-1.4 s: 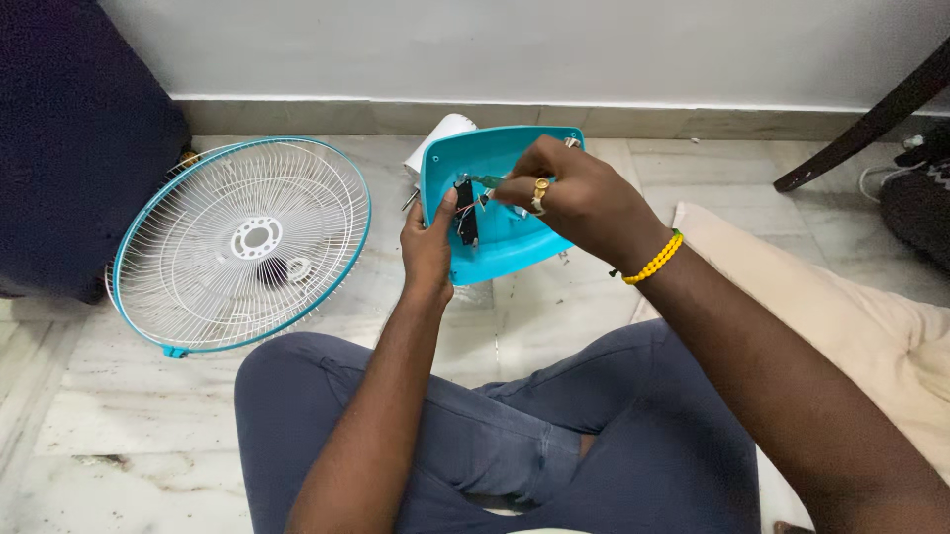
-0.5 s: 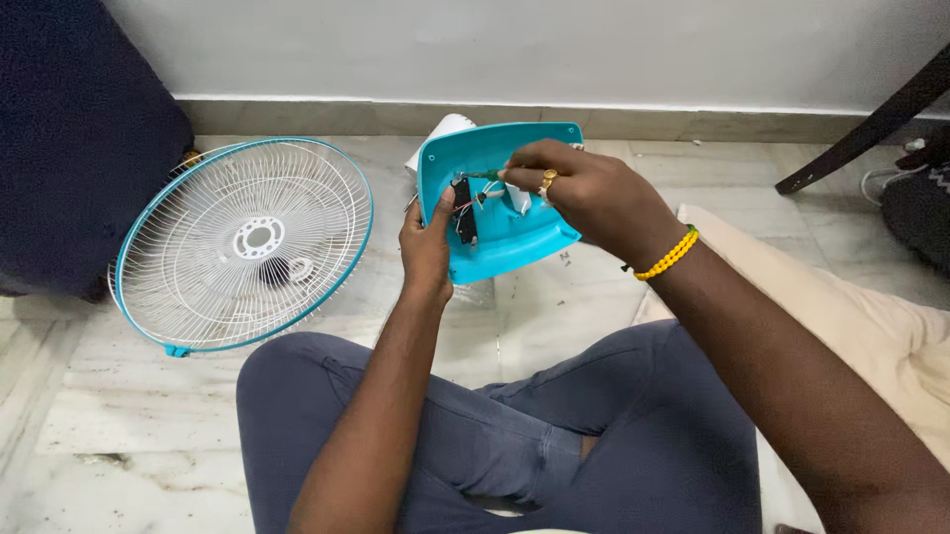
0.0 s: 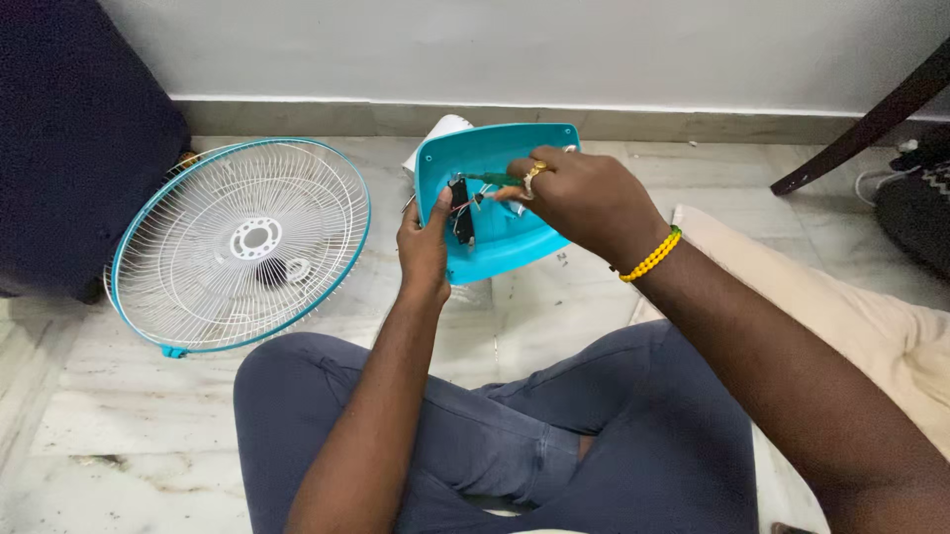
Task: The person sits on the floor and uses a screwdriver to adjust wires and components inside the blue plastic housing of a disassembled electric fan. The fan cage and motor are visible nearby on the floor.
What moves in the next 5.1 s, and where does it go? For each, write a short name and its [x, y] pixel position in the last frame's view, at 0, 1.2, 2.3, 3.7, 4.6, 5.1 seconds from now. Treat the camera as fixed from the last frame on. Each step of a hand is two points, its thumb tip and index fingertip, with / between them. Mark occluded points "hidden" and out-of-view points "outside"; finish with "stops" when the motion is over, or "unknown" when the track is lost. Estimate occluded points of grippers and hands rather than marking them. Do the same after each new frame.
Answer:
right hand: [512, 198]/[518, 173] [527, 187]/[516, 168] [539, 183]/[514, 168] [511, 197]/[508, 173] [525, 189]/[508, 167] [523, 195]/[503, 174]

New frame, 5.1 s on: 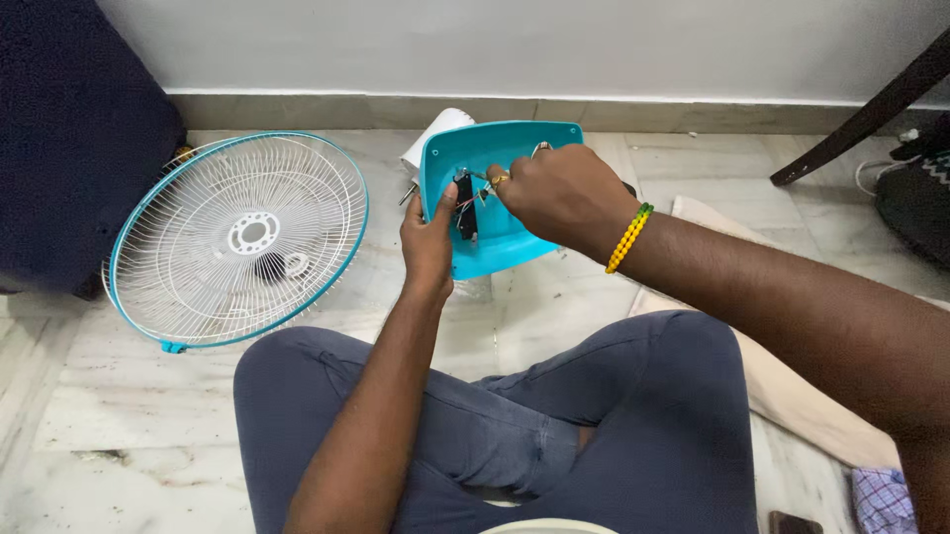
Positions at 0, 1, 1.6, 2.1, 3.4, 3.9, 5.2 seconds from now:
left hand: [450, 186]/[451, 181] [457, 191]/[456, 187] [465, 194]/[461, 193] [462, 193]/[457, 191] [466, 196]/[462, 199] [466, 195]/[461, 192] [459, 191]/[455, 190]
right hand: [520, 187]/[500, 166] [516, 182]/[504, 165] [513, 191]/[522, 186] [523, 177]/[522, 169] [523, 194]/[506, 176] [515, 196]/[504, 181] [524, 197]/[497, 176]

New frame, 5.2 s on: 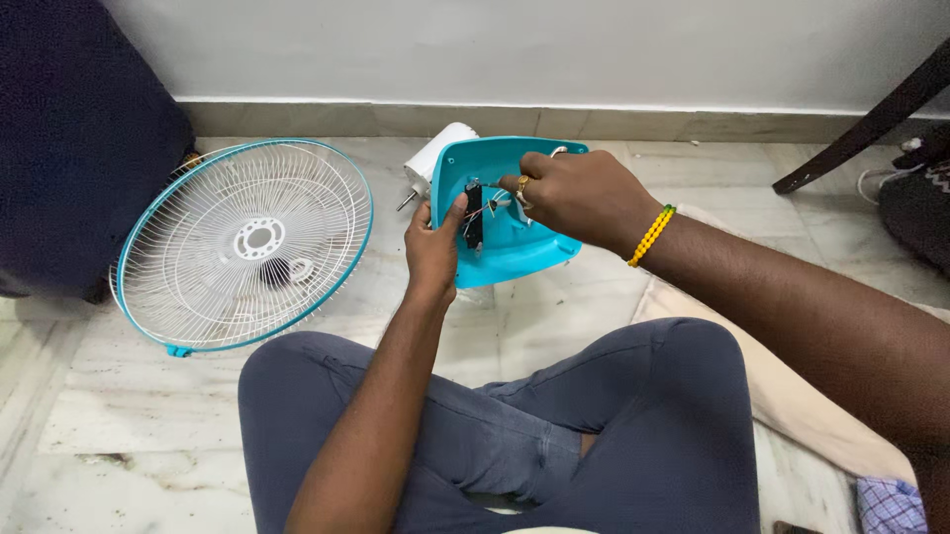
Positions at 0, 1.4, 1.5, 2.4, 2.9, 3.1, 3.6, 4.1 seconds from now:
blue fan base housing with attached white motor: [506, 211] [505, 207] [504, 208] [513, 219] [515, 215] [511, 210] [489, 176] [483, 173]
green-handled screwdriver: [499, 185] [494, 177] [493, 177] [508, 186] [509, 189] [510, 186] [503, 196] [590, 278]
left hand: [464, 197]/[460, 196] [457, 194]/[455, 196] [458, 195]/[456, 197] [475, 206]/[469, 204] [478, 204]/[467, 203] [475, 202]/[466, 202] [443, 184]/[437, 182] [431, 188]/[428, 192]
right hand: [528, 202]/[501, 182] [533, 187]/[498, 169] [530, 185]/[493, 170] [525, 193]/[525, 187] [517, 198]/[535, 200] [513, 181]/[521, 206] [503, 206]/[505, 196] [582, 296]/[580, 284]

